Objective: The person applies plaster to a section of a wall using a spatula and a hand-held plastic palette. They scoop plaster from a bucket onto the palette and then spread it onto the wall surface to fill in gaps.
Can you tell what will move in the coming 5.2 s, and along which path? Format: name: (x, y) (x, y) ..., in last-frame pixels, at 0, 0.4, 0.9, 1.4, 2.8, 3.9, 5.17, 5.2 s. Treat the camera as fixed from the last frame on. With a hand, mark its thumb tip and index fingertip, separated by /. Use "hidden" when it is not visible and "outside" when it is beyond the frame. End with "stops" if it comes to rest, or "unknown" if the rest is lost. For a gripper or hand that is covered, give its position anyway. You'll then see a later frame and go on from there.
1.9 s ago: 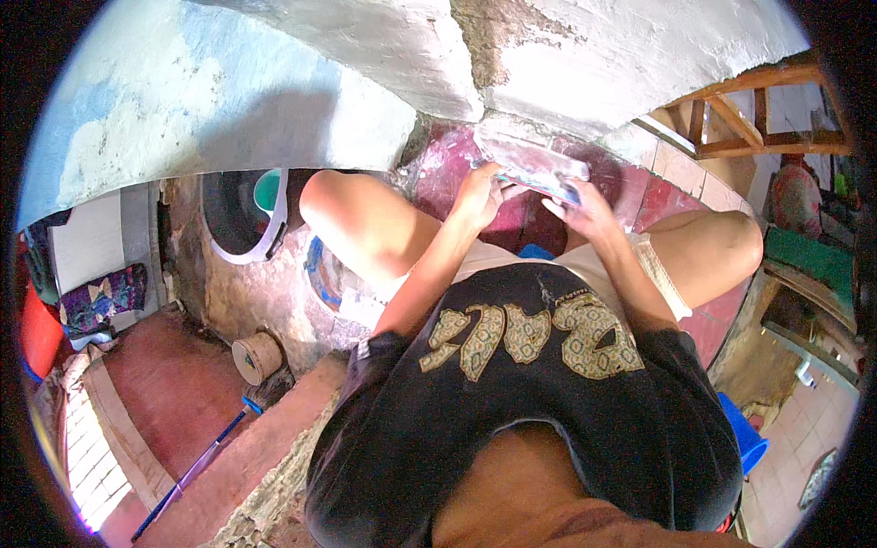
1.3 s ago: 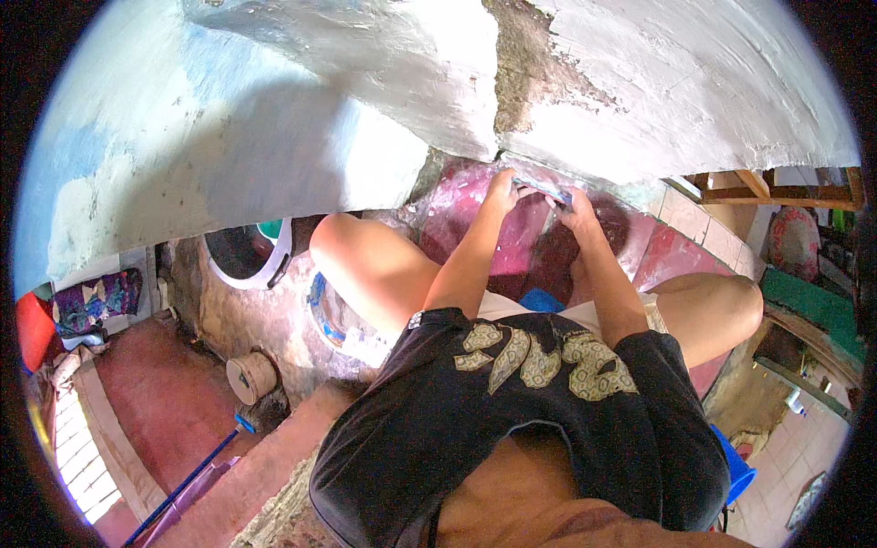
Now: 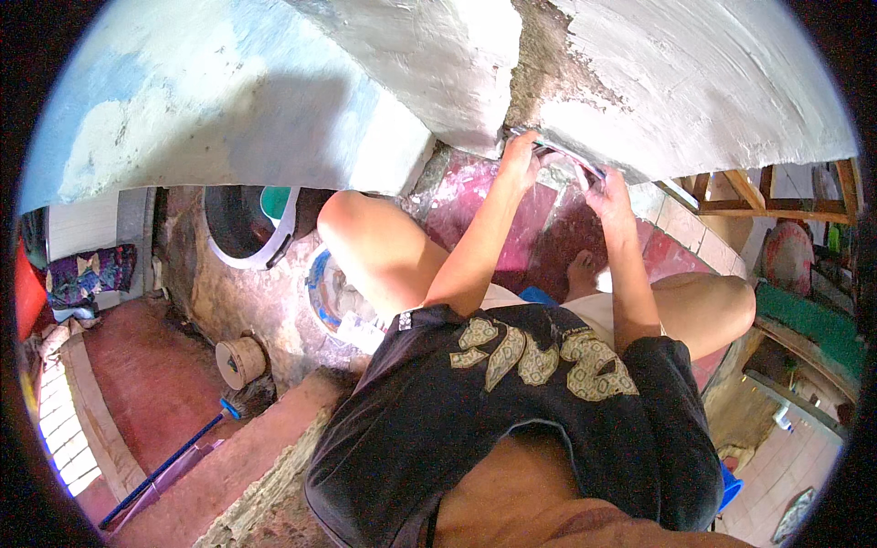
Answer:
wide pink plastic palette with blue edge: (562, 151) (579, 136) (587, 197) (566, 192) (592, 168) (658, 133) (616, 242) (598, 228)
left hand: (537, 132)/(547, 129) (541, 104)/(549, 103) (548, 177)/(564, 168) (542, 178)/(551, 177) (567, 149)/(575, 145) (609, 82)/(622, 89) (504, 286)/(527, 222) (488, 284)/(505, 225)
right hand: (600, 164)/(590, 157) (624, 142)/(601, 132) (647, 226)/(628, 208) (588, 200)/(579, 195) (620, 178)/(611, 174) (711, 158)/(687, 139) (677, 328)/(667, 274) (645, 317)/(641, 272)

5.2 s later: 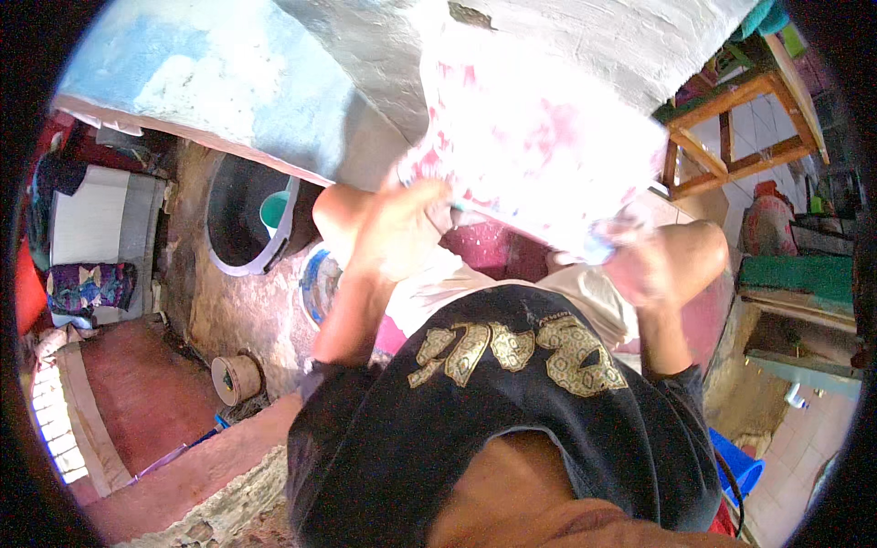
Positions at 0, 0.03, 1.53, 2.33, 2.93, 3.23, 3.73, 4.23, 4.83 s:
wide pink plastic palette with blue edge: (534, 148) (525, 149) (328, 372) (330, 334) (297, 341) (293, 336) (287, 332) (278, 337) (283, 338)
small rectangular metal scraper: hidden hidden (365, 324) (295, 288) (340, 280) (342, 251) (365, 281) (361, 283) (353, 293)
left hand: (444, 177)/(459, 138) (437, 191)/(448, 152) (324, 396)/(322, 390) (307, 343)/(309, 322) (291, 369)/(291, 347) (296, 368)/(290, 357) (297, 360)/(285, 352) (297, 366)/(281, 355) (302, 365)/(288, 355)
right hand: (622, 227)/(605, 190) (594, 231)/(585, 199) (382, 332)/(383, 338) (341, 271)/(301, 275) (368, 268)/(349, 262) (358, 238)/(354, 236) (380, 274)/(375, 267) (373, 277)/(369, 269) (366, 288)/(361, 279)

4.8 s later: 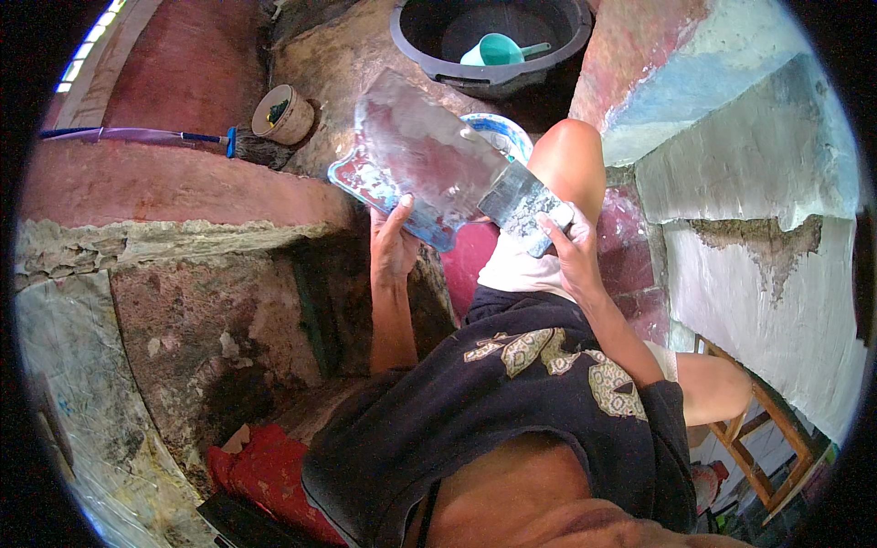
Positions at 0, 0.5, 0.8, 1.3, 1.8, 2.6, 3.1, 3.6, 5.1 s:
wide pink plastic palette with blue edge: (417, 159) (420, 158) (415, 156) (416, 158) (432, 163) (424, 166) (436, 181) (408, 172) (425, 183)
small rectangular metal scraper: (525, 208) (539, 213) (531, 213) (529, 219) (528, 209) (510, 179) (507, 171) (505, 181) (581, 156)
left hand: (408, 203)/(398, 175) (406, 200)/(396, 175) (404, 198)/(393, 172) (404, 197)/(394, 176) (425, 206)/(415, 179) (418, 208)/(415, 182) (425, 227)/(425, 199) (408, 201)/(400, 178) (390, 207)/(391, 185)
right hand: (543, 221)/(544, 208) (559, 225)/(561, 217) (550, 222)/(553, 215) (546, 228)/(548, 222) (549, 222)/(550, 214) (534, 194)/(535, 184) (528, 184)/(529, 178) (531, 192)/(530, 180) (605, 183)/(605, 167)

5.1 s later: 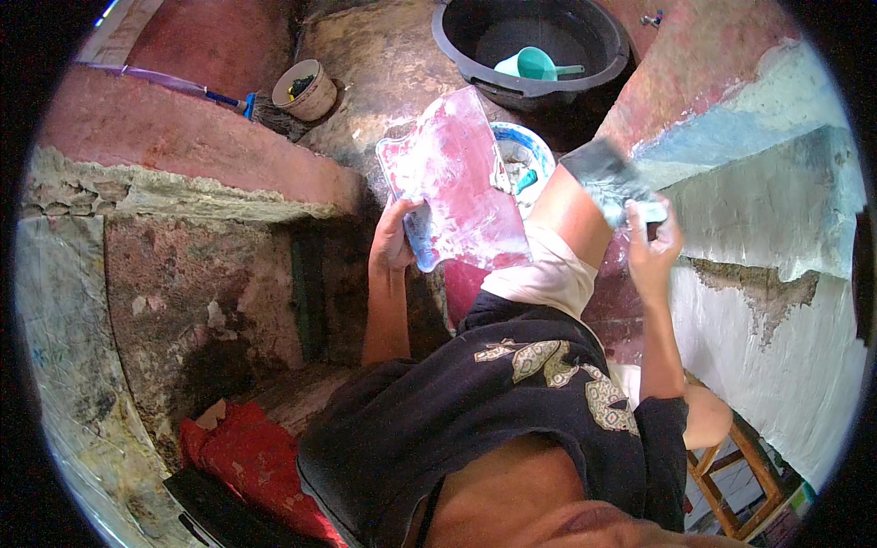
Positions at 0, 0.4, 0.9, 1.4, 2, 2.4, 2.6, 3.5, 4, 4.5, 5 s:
wide pink plastic palette with blue edge: (452, 181) (445, 167) (452, 174) (462, 194) (440, 201) (442, 194) (435, 196) (422, 222) (435, 208) (433, 207) (436, 200)
small rectangular metal scraper: (611, 182) (556, 226) (544, 207) (579, 165) (544, 201) (503, 181) hidden hidden hidden hidden hidden
putty knife with teal handle: (525, 181) (525, 181) (525, 181) (525, 181) (525, 181) (525, 181) (525, 181) (512, 198) (532, 166) (521, 181) (517, 178)
left hand: (415, 200)/(416, 178) (427, 199)/(421, 170) (435, 221)/(432, 185) (427, 206)/(433, 188) (406, 209)/(423, 194) (418, 214)/(437, 200) (417, 223)/(430, 213) (403, 240)/(411, 226) (412, 222)/(422, 210) (413, 220)/(421, 205) (415, 214)/(426, 202)
right hand: (630, 211)/(631, 196) (576, 240)/(576, 233) (567, 221)/(563, 213) (592, 192)/(591, 165) (576, 238)/(559, 216) (506, 195)/(500, 190) (461, 234)/(458, 229) (520, 193)/(520, 191) (546, 154)/(544, 152) (532, 167)/(532, 168) (530, 174)/(533, 175)

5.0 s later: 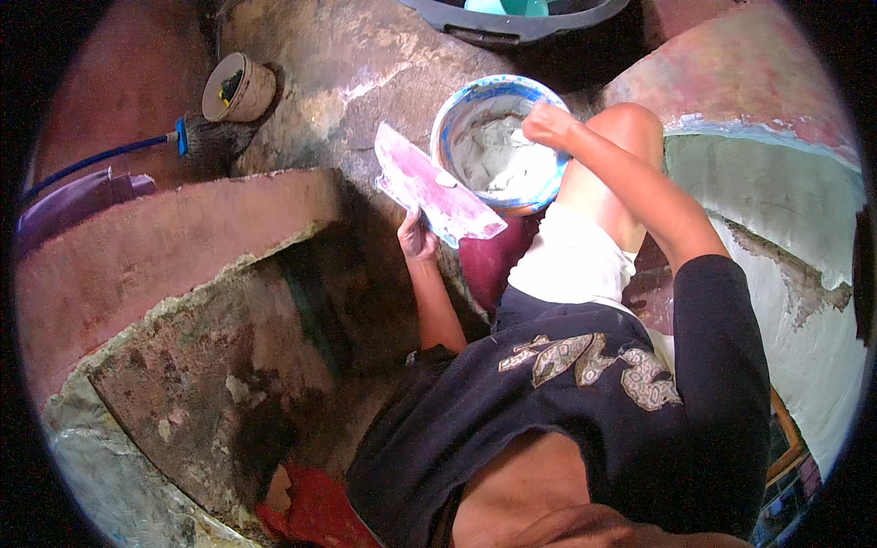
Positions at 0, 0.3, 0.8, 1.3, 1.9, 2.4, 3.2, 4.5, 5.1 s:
wide pink plastic palette with blue edge: (433, 186) (440, 191) (443, 192) (441, 192) (445, 195) (445, 196) (441, 196) (483, 179) (457, 170)
putty knife with teal handle: (523, 138) (519, 140) (520, 139) (501, 162) (508, 174) (499, 164) (500, 162) (545, 134) (547, 140)
left hand: (412, 211)/(421, 190) (418, 214)/(425, 192) (420, 214)/(427, 193) (416, 211)/(426, 194) (425, 212)/(432, 191) (421, 213)/(432, 193) (423, 212)/(431, 191) (433, 176)/(454, 157) (390, 176)/(403, 156)
right hand: (538, 131)/(541, 132) (531, 130)/(531, 132) (536, 134)/(536, 133) (520, 158)/(518, 155) (519, 174)/(525, 174) (518, 157)/(519, 158) (510, 169)/(508, 152) (603, 171)/(595, 149) (594, 171)/(592, 153)

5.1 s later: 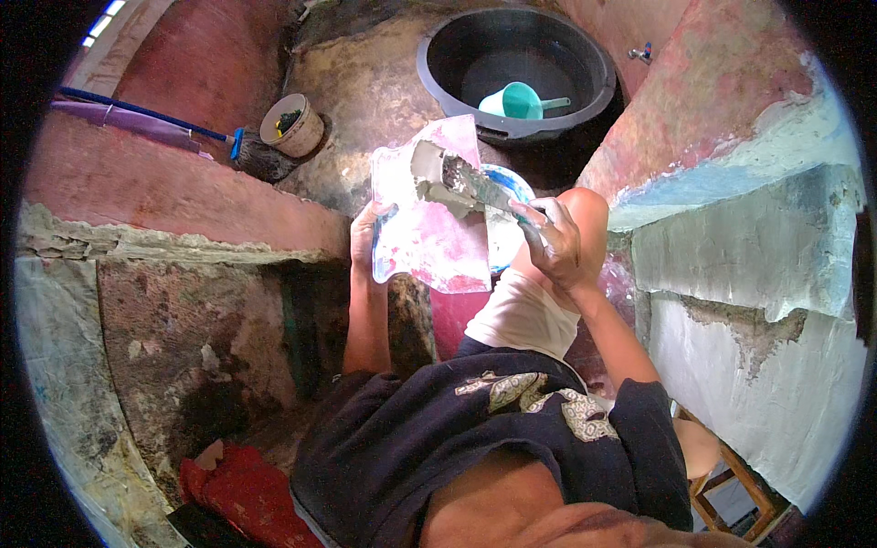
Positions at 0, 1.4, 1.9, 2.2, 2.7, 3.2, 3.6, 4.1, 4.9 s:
wide pink plastic palette with blue edge: (430, 211) (428, 211) (404, 195) (419, 223) (408, 228) (407, 235) (370, 231) (417, 240) (423, 245)
putty knife with teal handle: (493, 197) (505, 216) (509, 226) (530, 190) (498, 209) (465, 178) (497, 224) (504, 234) (497, 236)
left hand: (387, 204)/(398, 194) (380, 207)/(394, 192) (361, 199)/(372, 188) (377, 212)/(389, 202) (365, 218)/(384, 205) (366, 225)/(382, 215) (340, 246)/(348, 244) (389, 250)/(404, 240) (394, 248)/(405, 239)
right hand: (526, 222)/(521, 205) (533, 244)/(527, 225) (541, 252)/(538, 234) (555, 209)/(542, 201) (527, 227)/(521, 224) (513, 207)/(501, 183) (526, 230)/(517, 220) (518, 229)/(517, 225) (512, 238)/(512, 234)

